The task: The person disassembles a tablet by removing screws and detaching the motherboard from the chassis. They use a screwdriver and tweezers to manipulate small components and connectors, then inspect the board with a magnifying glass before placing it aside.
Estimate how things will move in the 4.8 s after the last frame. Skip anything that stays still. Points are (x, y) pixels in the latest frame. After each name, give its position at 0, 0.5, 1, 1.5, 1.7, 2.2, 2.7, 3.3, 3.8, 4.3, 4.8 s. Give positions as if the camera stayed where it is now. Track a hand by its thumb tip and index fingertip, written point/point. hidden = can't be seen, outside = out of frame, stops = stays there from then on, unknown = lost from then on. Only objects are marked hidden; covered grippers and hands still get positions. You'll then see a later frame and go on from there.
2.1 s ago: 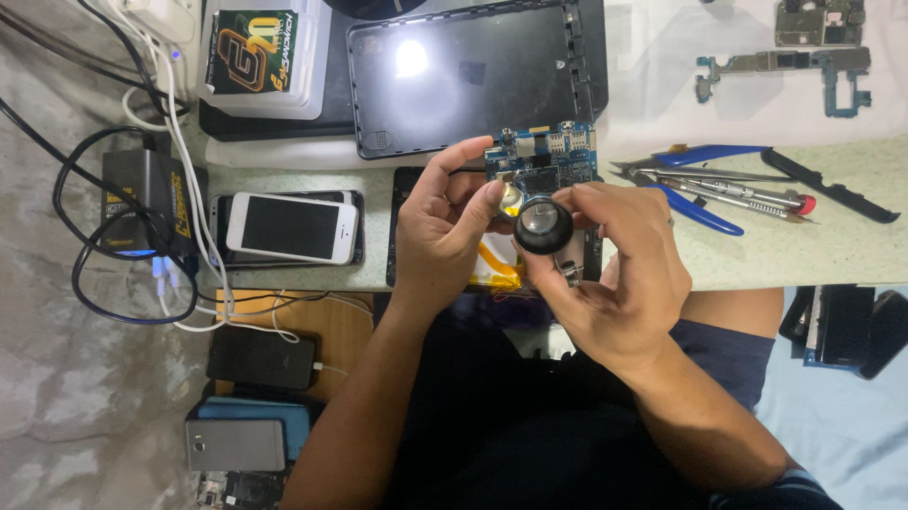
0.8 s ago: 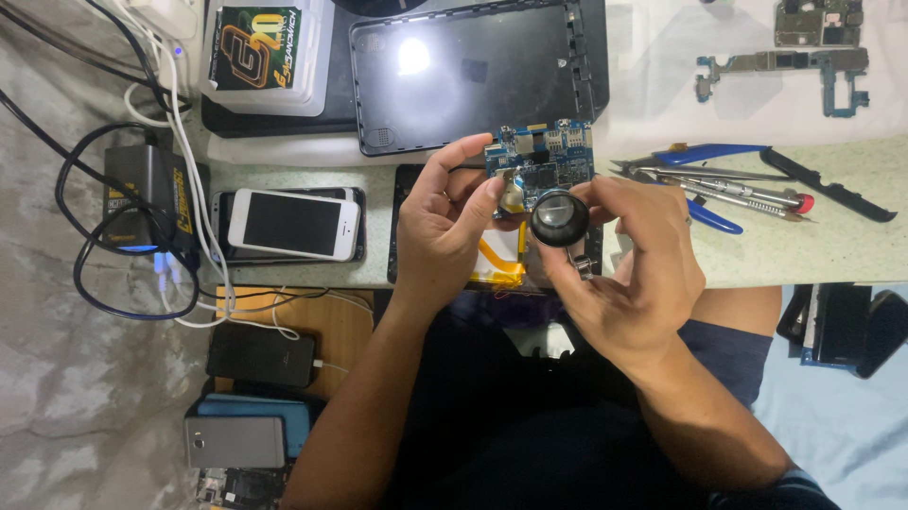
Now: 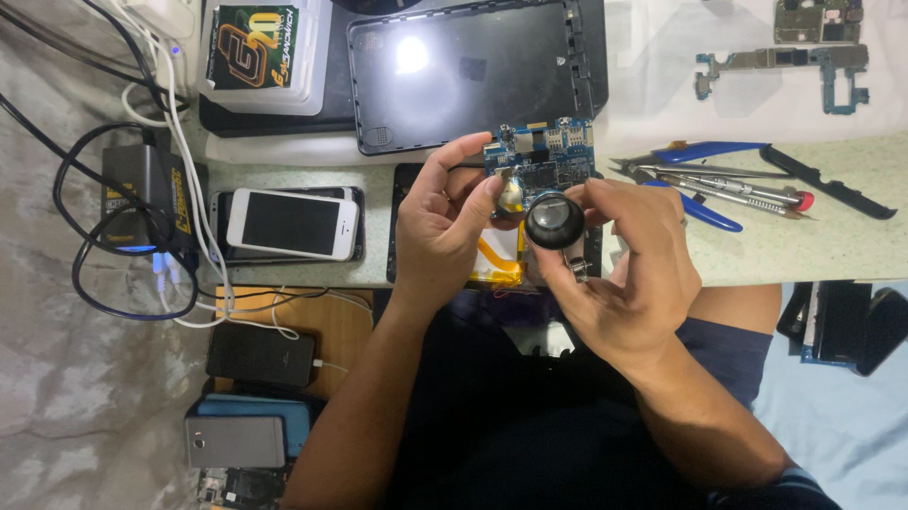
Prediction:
black magnifying loupe: (555, 221) (545, 222) (545, 221) (545, 224) (543, 225) (541, 225) (542, 223) (543, 219) (542, 218) (552, 230) outside
right hand: (537, 226)/(595, 186) (530, 227)/(586, 191) (528, 229)/(582, 191) (529, 230)/(586, 190) (527, 230)/(583, 191) (526, 232)/(581, 190) (526, 229)/(581, 186) (525, 221)/(581, 180) (526, 223)/(582, 179) (542, 241)/(590, 187) outside

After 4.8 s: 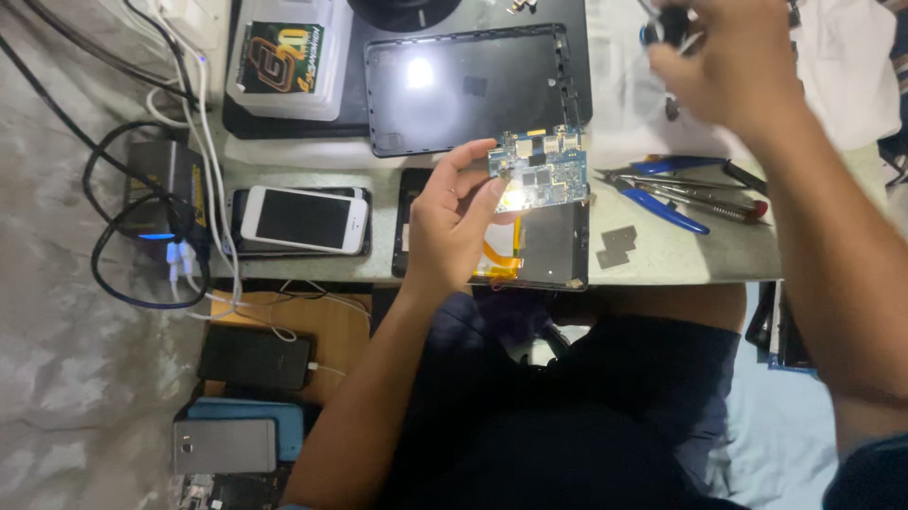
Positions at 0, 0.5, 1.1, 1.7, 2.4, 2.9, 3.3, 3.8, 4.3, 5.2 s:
black magnifying loupe: (670, 27) (535, 228) (544, 242) (542, 244) (542, 238) (544, 239) (542, 239) (543, 240) stops
right hand: (657, 45)/(665, 14) (530, 245)/(539, 191) (534, 250)/(560, 203) (531, 255)/(560, 208) (529, 252)/(560, 204) (531, 251)/(563, 205) (529, 253)/(562, 205) (530, 253)/(563, 207) (534, 252)/(565, 207) (539, 249)/(571, 204)

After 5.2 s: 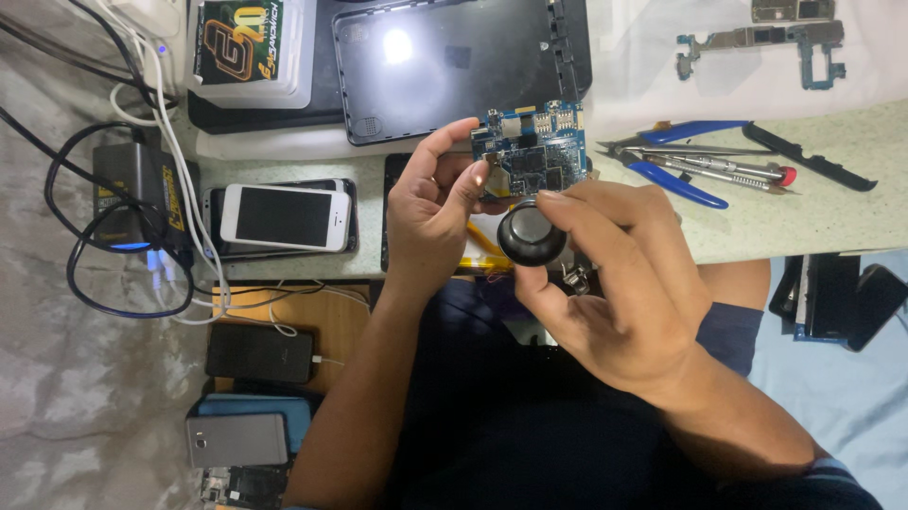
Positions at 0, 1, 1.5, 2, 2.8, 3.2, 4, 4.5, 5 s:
blue tablet motherboard: (531, 150) (522, 127) (531, 126) (551, 144) (564, 195) (563, 172) (545, 172) stops
left hand: (483, 167)/(476, 124) (483, 161)/(464, 102) (489, 164)/(474, 102) (502, 169)/(492, 109) (535, 249)/(525, 153) (507, 199)/(503, 163) (491, 193)/(494, 164) (487, 195)/(495, 165) (499, 200)/(497, 175)

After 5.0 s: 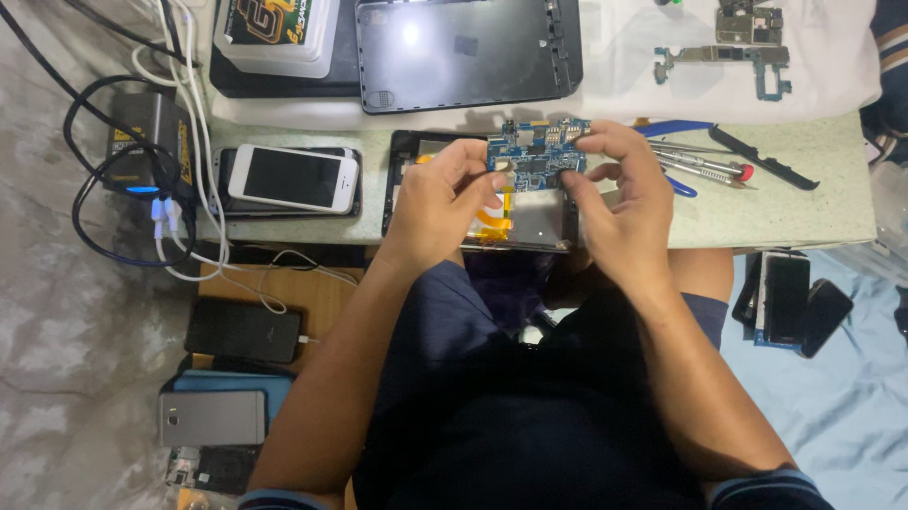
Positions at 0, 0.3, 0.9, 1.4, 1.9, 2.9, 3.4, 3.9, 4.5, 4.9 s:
blue tablet motherboard: (538, 154) (537, 153) (538, 153) (536, 152) (529, 143) (535, 152) (725, 131) (839, 171) (832, 178) (788, 177)
left hand: (500, 179)/(499, 158) (499, 179)/(499, 160) (501, 178)/(498, 160) (501, 178)/(498, 160) (494, 173)/(497, 152) (498, 173)/(498, 139) (481, 202)/(475, 174) (451, 249)/(451, 228) stops
right hand: (567, 176)/(583, 142) (546, 175)/(556, 148) (541, 168)/(556, 150) (542, 160)/(551, 166) (537, 193)/(529, 163) (547, 159)/(565, 132) (752, 143)/(777, 118) (867, 175)/(890, 159) (863, 175)/(869, 163) (822, 187)/(853, 171)

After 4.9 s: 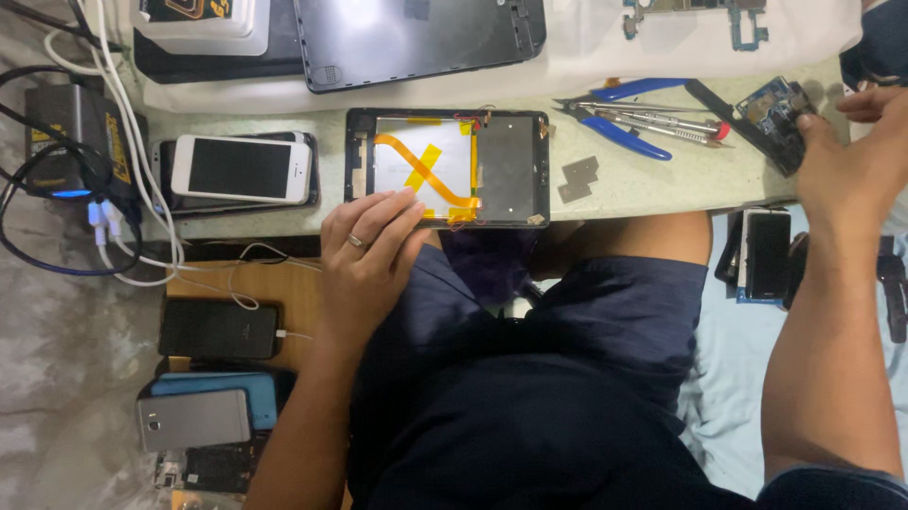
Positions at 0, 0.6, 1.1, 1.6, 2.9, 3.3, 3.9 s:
open tablet chassis with yellow-taped battery: (447, 167) (447, 167) (437, 172) (420, 138) (408, 12) (407, 33) (407, 33)
left hand: (423, 229)/(419, 206) (418, 229)/(414, 208) (419, 235)/(418, 218) (396, 189)/(397, 178) (367, 73)/(343, 44) (414, 124)/(397, 84) (498, 324)/(573, 272)
right hand: (814, 129)/(848, 110) (574, 170)/(577, 158) (505, 227)/(489, 199) (530, 149)/(515, 138) (481, 83)/(526, 29) (513, 66)/(547, 16) (548, 294)/(561, 221)

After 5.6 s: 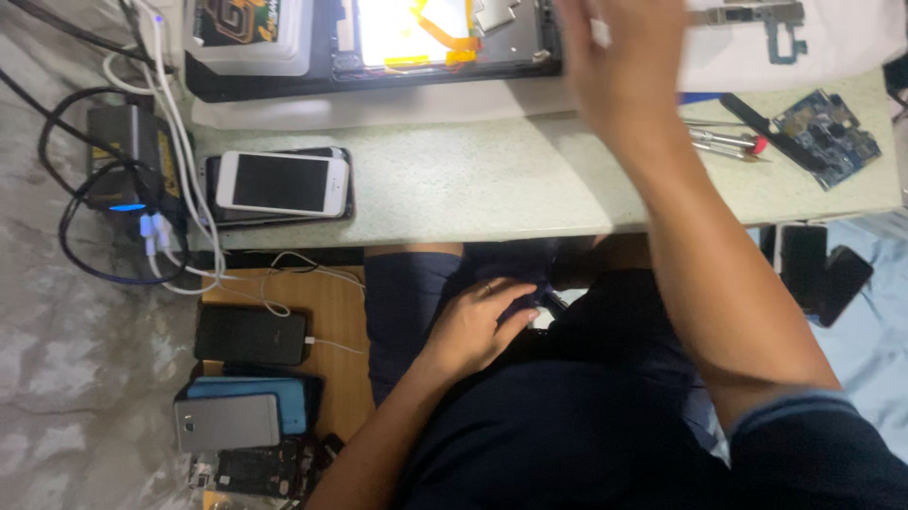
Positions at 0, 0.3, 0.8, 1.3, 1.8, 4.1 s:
open tablet chassis with yellow-taped battery: (443, 25) (443, 25) (443, 25) (473, 23) outside (552, 247)
left hand: (535, 315)/(531, 287) (537, 310)/(534, 282) (545, 304)/(545, 276) (449, 108)/(446, 79) (428, 60)/outside (499, 269)/(503, 245)
right hand: (560, 8)/(554, 5) (579, 441)/(593, 432) (583, 364)/(590, 347) (533, 31)/(563, 15) outside (584, 78)/(587, 75)

